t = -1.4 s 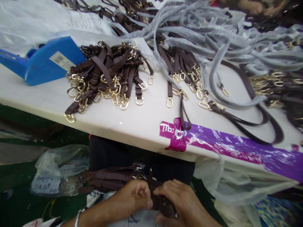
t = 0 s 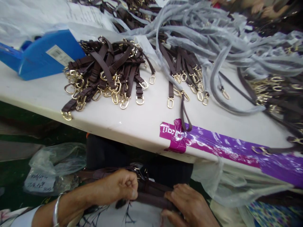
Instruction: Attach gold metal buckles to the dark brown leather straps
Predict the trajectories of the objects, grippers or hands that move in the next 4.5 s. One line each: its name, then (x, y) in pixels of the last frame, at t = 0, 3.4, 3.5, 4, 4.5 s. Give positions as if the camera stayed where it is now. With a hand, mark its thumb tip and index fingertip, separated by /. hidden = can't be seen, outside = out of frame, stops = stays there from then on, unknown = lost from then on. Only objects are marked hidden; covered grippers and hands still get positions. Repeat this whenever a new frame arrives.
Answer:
left hand: (141, 196)/(134, 195) (139, 202)/(146, 184) (141, 199)/(146, 185) (144, 194)/(147, 182) (144, 195)/(146, 187)

